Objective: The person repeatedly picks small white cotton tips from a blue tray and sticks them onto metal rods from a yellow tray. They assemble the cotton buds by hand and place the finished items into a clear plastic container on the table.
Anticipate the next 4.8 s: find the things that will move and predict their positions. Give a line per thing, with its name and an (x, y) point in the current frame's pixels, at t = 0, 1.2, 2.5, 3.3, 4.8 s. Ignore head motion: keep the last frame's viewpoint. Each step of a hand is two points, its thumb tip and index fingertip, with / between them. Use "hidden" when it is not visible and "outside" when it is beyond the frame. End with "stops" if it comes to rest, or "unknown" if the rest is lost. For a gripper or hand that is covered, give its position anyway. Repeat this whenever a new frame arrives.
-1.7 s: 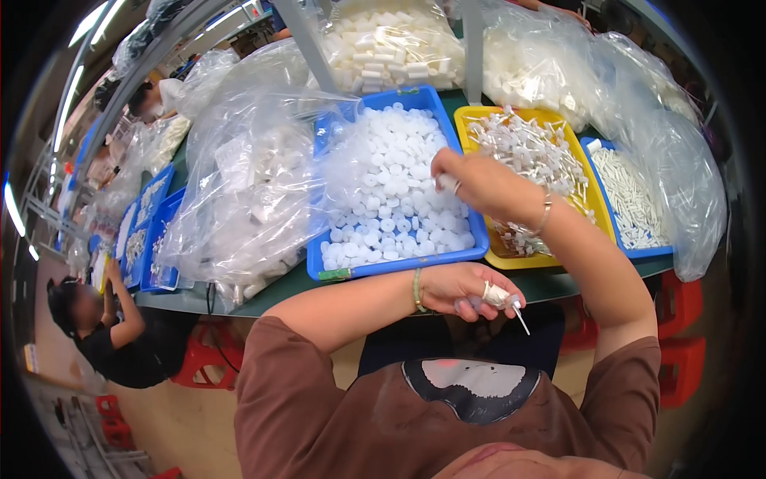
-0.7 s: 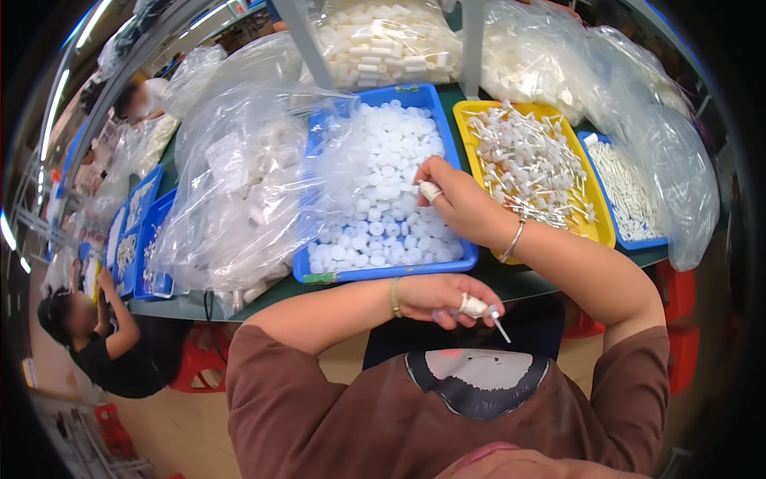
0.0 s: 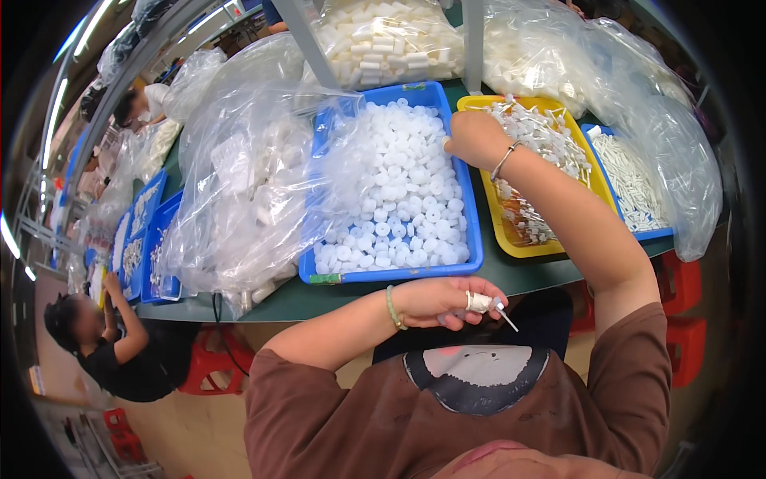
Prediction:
thin white rod with round cap: (505, 315) (510, 314) (512, 267) stops
left hand: (491, 303)/(503, 305) (496, 298)/(511, 307) (490, 261)/(503, 247) (496, 265)/(508, 244) (495, 268)/(507, 245)
right hand: (449, 143)/(462, 138) (464, 135)/(470, 132) (547, 278)/(545, 260) (530, 290)/(529, 273) (518, 280)/(525, 260)

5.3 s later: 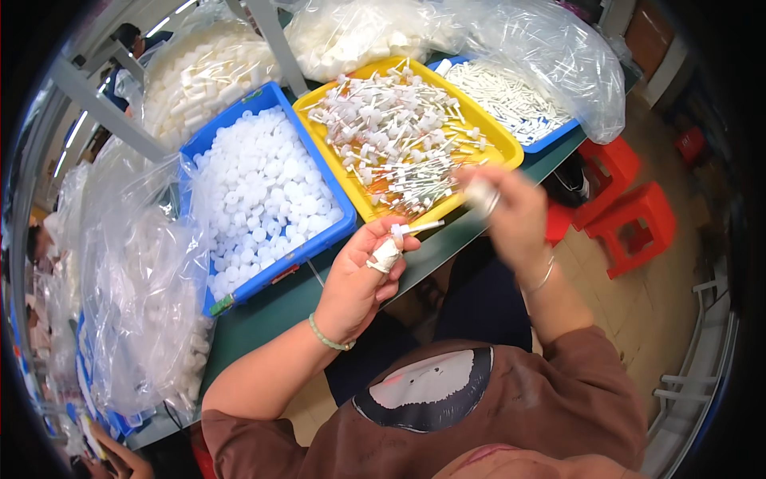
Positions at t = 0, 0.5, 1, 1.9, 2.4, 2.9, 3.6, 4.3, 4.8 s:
translucent round cap: hidden hidden (402, 250) (416, 252) (413, 245) (409, 234) (393, 213) stops
thin rod with white collar: hidden hidden hidden hidden hidden hidden (461, 197) (456, 217) (453, 229)
left hand: (396, 239)/(404, 218) (387, 231)/(393, 206) (390, 246)/(415, 227) (409, 254)/(424, 236) (405, 251)/(421, 230) (396, 238)/(408, 219) (377, 222)/(394, 206) (374, 220)/(391, 206) (387, 226)/(397, 205)
right hand: (469, 190)/(464, 172) (491, 136)/(483, 121) (436, 156)/(428, 143) (408, 114)/(385, 106) (430, 72)/(412, 58) (374, 130)/(367, 125) (444, 206)/(449, 188) (449, 231)/(456, 212) (444, 236)/(454, 220)

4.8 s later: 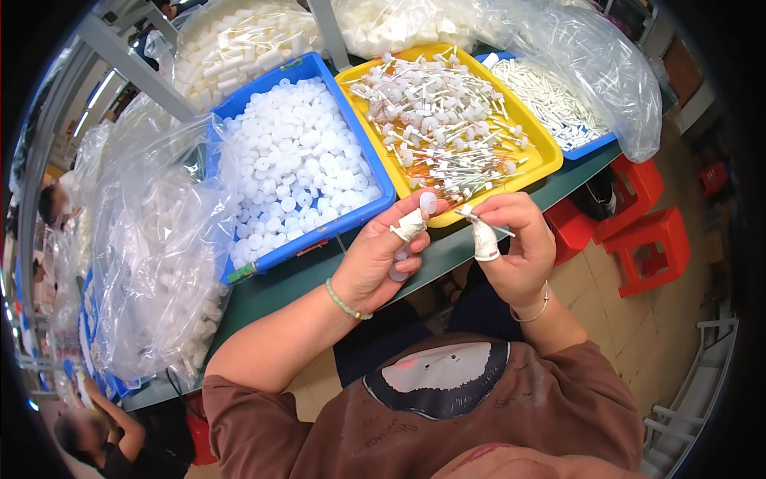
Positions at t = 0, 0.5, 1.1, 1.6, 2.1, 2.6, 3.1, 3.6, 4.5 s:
handful of translucent round caps: (399, 263) (401, 249) (404, 231) hidden hidden hidden (400, 254) (402, 259) (397, 251)
translucent round cap: (427, 202) (434, 210) (436, 218) (434, 214) (432, 215) (432, 218) (423, 212) (426, 212) hidden
thin rod with white collar: (488, 224) (497, 212) (462, 219) (446, 219) (452, 220) (457, 221) (447, 212) (451, 214) hidden
left hand: (422, 212)/(431, 192) (430, 223)/(437, 201) (434, 232)/(435, 211) (425, 227)/(432, 208) (425, 222)/(431, 212) (429, 222)/(436, 208) (418, 215)/(425, 203) (419, 217)/(428, 201) (411, 214)/(431, 196)
right hand: (478, 229)/(491, 214) (485, 223)/(497, 209) (463, 231)/(454, 213) (451, 220)/(441, 226) (445, 227)/(448, 222) (557, 115)/(552, 106) (551, 108)/(542, 99) (484, 225)/(474, 207) (491, 106)/(489, 93)

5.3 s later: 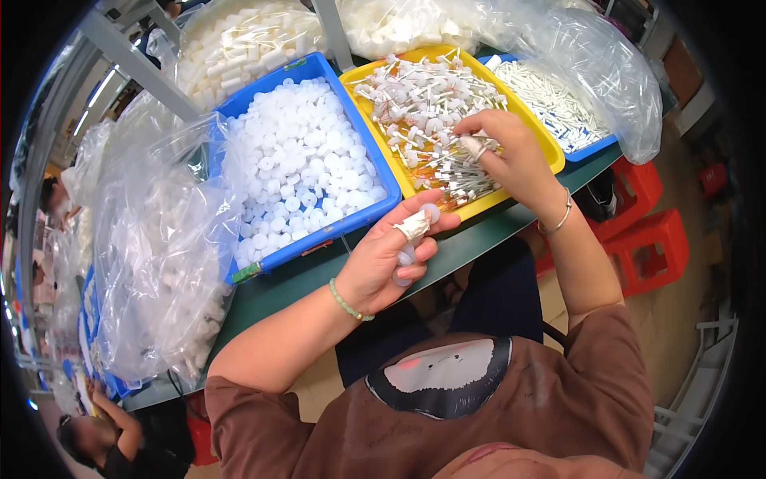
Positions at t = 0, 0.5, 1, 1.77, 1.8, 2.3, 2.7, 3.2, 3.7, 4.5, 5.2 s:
translucent round cap: (430, 213) (423, 209) (419, 201) (433, 207) (432, 206) (436, 212) (433, 209) (431, 212) (422, 207) (421, 205) hidden
thin rod with white collar: hidden hidden hidden (463, 224) (461, 223) (449, 217) (452, 221) (456, 225) (452, 217) (451, 212) hidden
left hand: (421, 215)/(439, 197) (412, 209)/(436, 207) (396, 198)/(431, 190) (425, 212)/(437, 192) (427, 213)/(439, 194) (429, 217)/(440, 202) (428, 213)/(440, 205) (429, 216)/(438, 201) (412, 210)/(426, 192) (413, 207)/(424, 188) (417, 215)/(443, 206)
right hand: (475, 143)/(463, 130) (473, 233)/(458, 210) (462, 237)/(447, 213) (450, 225)/(451, 200) (449, 223)/(452, 200) (455, 226)/(452, 224) (449, 232)/(445, 215) (567, 121)/(555, 105) (552, 114)/(545, 105) (489, 230)/(473, 207) (476, 143)/(469, 125)

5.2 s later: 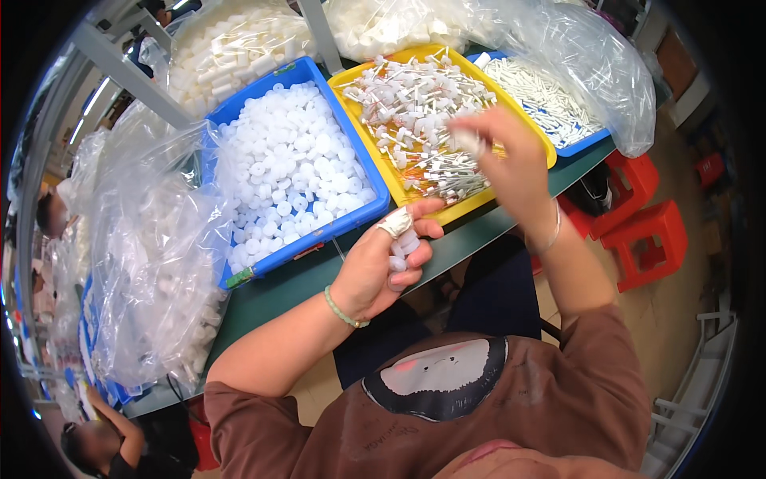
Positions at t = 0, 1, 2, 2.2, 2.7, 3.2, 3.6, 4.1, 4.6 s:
handful of translucent round caps: (402, 250) (397, 251) (393, 259) (395, 257) (394, 257) (395, 268) (396, 272) (394, 271) hidden
translucent round cap: hidden (410, 210) (422, 205) (421, 206) (416, 199) (421, 203) (420, 200) (418, 200) (437, 193)
thin rod with white collar: hidden hidden (446, 177) (458, 199) (455, 209) (446, 212) (450, 217) (439, 216) hidden
left hand: (407, 216)/(433, 206) (397, 205)/(426, 203) (402, 207)/(424, 198) (401, 209)/(425, 193) (400, 205)/(420, 186) (409, 212)/(422, 188) (410, 215)/(419, 189) (406, 211)/(414, 189) (433, 205)/(441, 188)
right hand: (465, 141)/(457, 124) (434, 156)/(428, 147) (449, 184)/(447, 169) (462, 210)/(463, 192) (463, 222)/(468, 203) (455, 223)/(458, 206) (436, 231)/(437, 204) (436, 225)/(434, 204) (455, 201)/(456, 198)

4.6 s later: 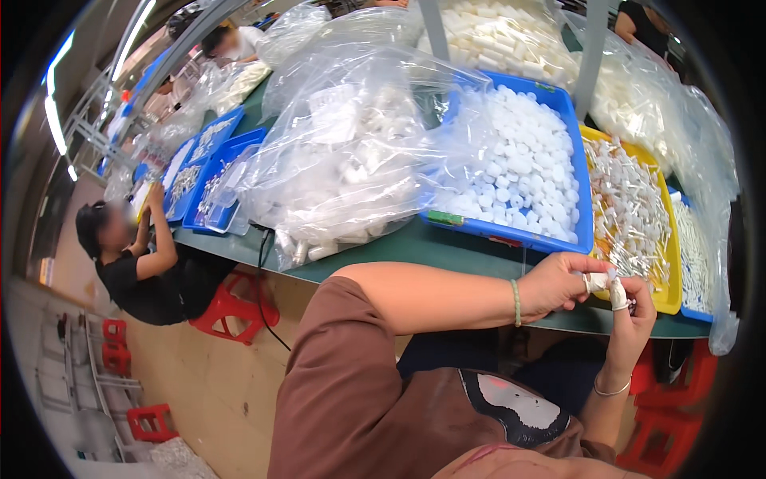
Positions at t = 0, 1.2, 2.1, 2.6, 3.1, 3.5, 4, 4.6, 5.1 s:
handful of translucent round caps: hidden hidden (553, 310) (551, 309) (553, 311) (555, 312) (558, 314) (562, 297) (565, 298)
translucent round cap: (612, 274) (597, 273) (595, 273) (593, 274) (596, 279) (596, 270) hidden hidden hidden
thin rod with white collar: hidden hidden hidden hidden (614, 324) (611, 319) (616, 308) (623, 295) hidden
left hand: (607, 281)/(614, 273) (596, 277)/(601, 269) (592, 276)/(598, 265) (591, 279)/(599, 266) (594, 283)/(601, 272) (591, 273)/(598, 268) (590, 289)/(599, 294) (593, 265)/(604, 264) (593, 269)/(604, 269)
right hand: (615, 289)/(618, 288) (695, 280)/(699, 269) (627, 312)/(631, 296) (626, 314)/(631, 298) (620, 306)/(626, 290) (613, 299)/(620, 289) (661, 236)/(653, 230) (618, 303)/(624, 287) (604, 301)/(619, 290)

